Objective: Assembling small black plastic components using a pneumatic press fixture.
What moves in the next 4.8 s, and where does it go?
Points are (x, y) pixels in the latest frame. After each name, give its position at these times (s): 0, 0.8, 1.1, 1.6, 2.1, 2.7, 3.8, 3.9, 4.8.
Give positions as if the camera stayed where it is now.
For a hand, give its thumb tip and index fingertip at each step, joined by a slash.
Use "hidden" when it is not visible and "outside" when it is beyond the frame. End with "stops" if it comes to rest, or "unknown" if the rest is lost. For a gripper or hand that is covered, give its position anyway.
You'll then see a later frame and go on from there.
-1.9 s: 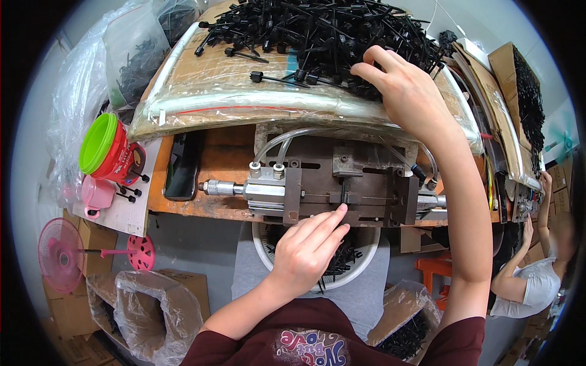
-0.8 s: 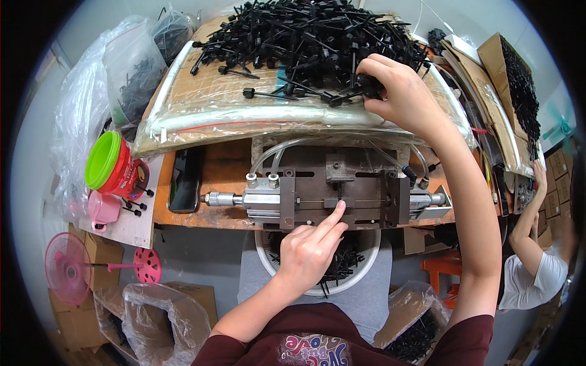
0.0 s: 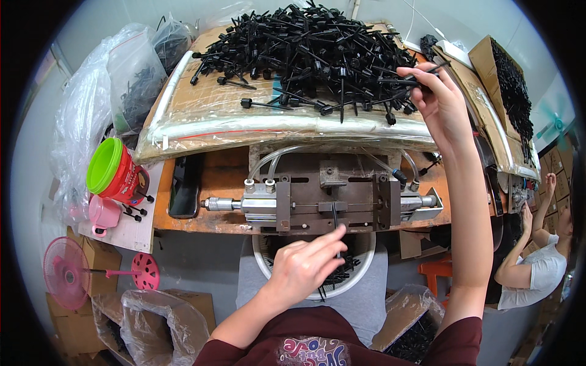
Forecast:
bunch of black plastic stems: (412, 81) (352, 246) (352, 254) (399, 239) (403, 237) (399, 227) (391, 240) (393, 240) (386, 237)
black plastic stem with cap: hidden hidden (316, 270) (333, 204) (334, 200) (335, 200) hidden hidden hidden
left hand: (339, 262)/(340, 248) (335, 268)/(344, 245) (334, 278)/(340, 256) (326, 245)/(332, 236) (329, 239)/(333, 231) (333, 244)/(337, 229) (337, 250)/(337, 236) (337, 247)/(336, 233) (360, 289)/(363, 261)
right hand: (420, 69)/(420, 68) (347, 232)/(344, 229) (358, 233)/(351, 232) (403, 236)/(412, 219) (406, 237)/(418, 223) (403, 233)/(405, 222) (382, 248)/(386, 238) (384, 248)/(390, 238) (362, 259)/(371, 258)

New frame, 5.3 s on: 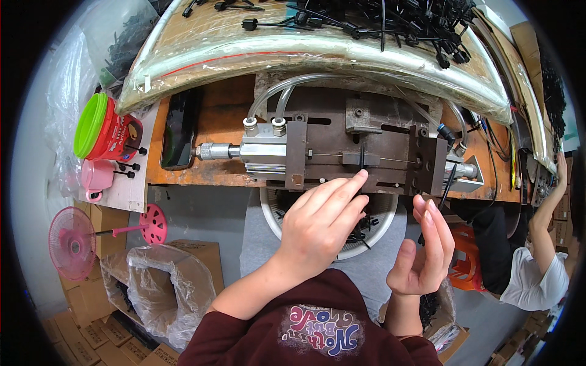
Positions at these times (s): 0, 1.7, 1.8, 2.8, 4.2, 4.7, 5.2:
black plastic stem with cap: hidden (363, 154) (363, 154) (362, 179) hidden hidden hidden
left hand: (360, 214)/(365, 198) (342, 271)/(348, 256) (342, 271)/(348, 256) (336, 243)/(340, 220) (330, 242)/(335, 227) (329, 242)/(334, 227) (334, 246)/(337, 232)
right hand: (411, 239)/(426, 210) (359, 209)/(364, 199) (359, 209)/(364, 198) (360, 229)/(365, 218) (448, 57)/(439, 36) (456, 61)/(444, 35) (437, 51)/(414, 23)

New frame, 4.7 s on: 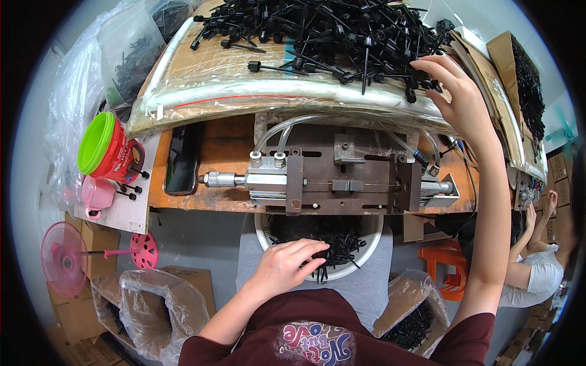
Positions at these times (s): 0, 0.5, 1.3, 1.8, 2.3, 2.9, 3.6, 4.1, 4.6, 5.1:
bunch of black plastic stems: hidden (402, 82) (392, 83) (407, 83) (434, 44) (445, 138) (398, 226) (425, 219) (417, 219) (417, 221)
black plastic stem with cap: hidden hidden hidden hidden hidden hidden (352, 203) (348, 182) (348, 178) (349, 177)
left hand: (321, 261)/(326, 247) (326, 264)/(328, 252) (321, 264)/(325, 255) (320, 263)/(323, 255) (321, 263)/(324, 256) (329, 264)/(330, 250) (346, 254)/(351, 234) (344, 231)/(349, 218) (343, 226)/(346, 213) (347, 228)/(350, 213)
right hand: (429, 91)/(418, 70) (412, 84)/(392, 61) (411, 90)/(377, 68) (414, 88)/(392, 65) (429, 50)/(417, 36) (443, 135)/(430, 124) (399, 223)/(394, 206) (425, 226)/(430, 205) (418, 230)/(423, 210) (418, 233)/(424, 216)

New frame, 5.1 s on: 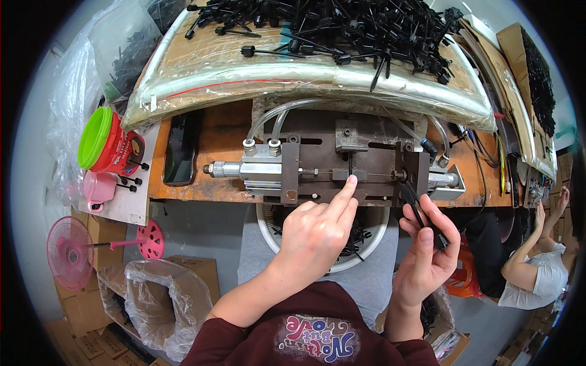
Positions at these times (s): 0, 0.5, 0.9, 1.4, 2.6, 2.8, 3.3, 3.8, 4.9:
bunch of black plastic stems: (424, 216) (382, 215) (420, 217) (414, 225) hidden hidden hidden hidden hidden
bunch of black plastic stems: hidden hidden hidden hidden hidden hidden hidden (386, 56) (420, 54)
left hand: (349, 220)/(352, 204) (375, 249)/(381, 236) (343, 229)/(350, 212) (344, 219)/(348, 205) (333, 266)/(341, 253) (329, 272)/(336, 261) (336, 275)/(350, 250) (333, 277)/(349, 255) (360, 258)/(370, 234)
right hand: (424, 229)/(431, 211) (394, 240)/(389, 216) (423, 241)/(421, 207) (434, 257)/(420, 199) (354, 226)/(358, 213) (349, 218)/(352, 207) (348, 218)/(351, 203) (395, 55)/(382, 47) (417, 46)/(407, 46)

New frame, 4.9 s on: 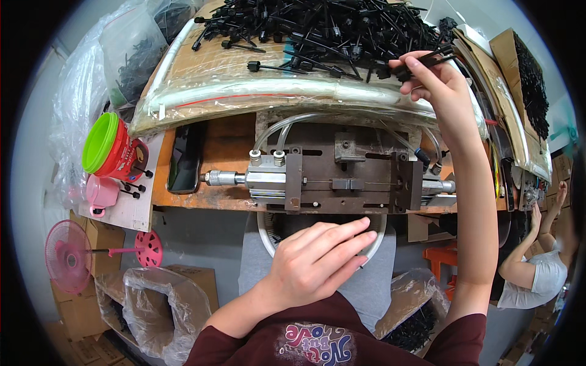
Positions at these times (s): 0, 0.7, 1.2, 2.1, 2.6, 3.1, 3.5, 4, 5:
bunch of black plastic stems: (414, 67) (423, 130) (441, 197) (397, 215) (427, 229) (409, 228) (399, 228) (396, 233) hidden
black plastic stem with cap: hidden (374, 119) (349, 176) (348, 192) hidden hidden hidden hidden hidden
black plastic stem with cap: hidden hidden hidden hidden (349, 177) (349, 173) (348, 199) hidden hidden
black plastic stem with cap: hidden hidden hidden hidden hidden hidden (372, 233) (348, 173) hidden
left hand: (359, 257)/(368, 234) (372, 157)/(377, 128) (346, 224)/(350, 212) (373, 271)/(380, 244) (344, 227)/(348, 213) (342, 224)/(346, 206) (364, 261)/(371, 235) (348, 221)/(349, 207) (354, 275)/(366, 259)
right hand: (411, 59)/(401, 59) (409, 128)/(401, 119) (427, 192)/(427, 178) (385, 215)/(386, 196) (417, 216)/(414, 203) (433, 212)/(414, 224) (409, 215)/(391, 201) (396, 230)/(390, 213) (402, 210)/(377, 207)

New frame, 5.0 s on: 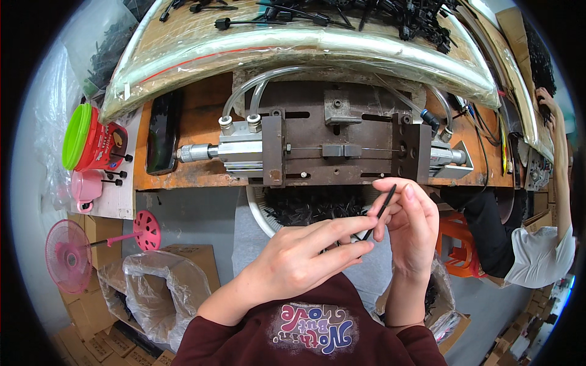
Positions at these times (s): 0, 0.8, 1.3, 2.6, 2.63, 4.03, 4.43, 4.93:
black plastic stem with cap: (379, 213) (383, 220) (367, 193) (343, 197) (347, 199) hidden hidden hidden
bunch of black plastic stems: hidden hidden hidden (306, 7) (307, 7) (402, 116) (453, 155) (459, 185)
black plastic stem with cap: hidden hidden hidden hidden hidden (368, 168) (337, 158) (343, 141)
left hand: (351, 261)/(366, 244) (352, 265)/(361, 251) (346, 247)/(353, 228) (349, 246)/(348, 228) (350, 249)/(350, 230) (348, 214)/(368, 191) (343, 220)/(345, 199) (341, 197)/(344, 182)
right hand: (407, 187)/(378, 182) (396, 202)/(388, 204) (387, 195)/(375, 188) (325, 5)/outside (327, 7)/outside (392, 120)/(370, 118) (429, 158)/(420, 132) (440, 184)/(441, 151)

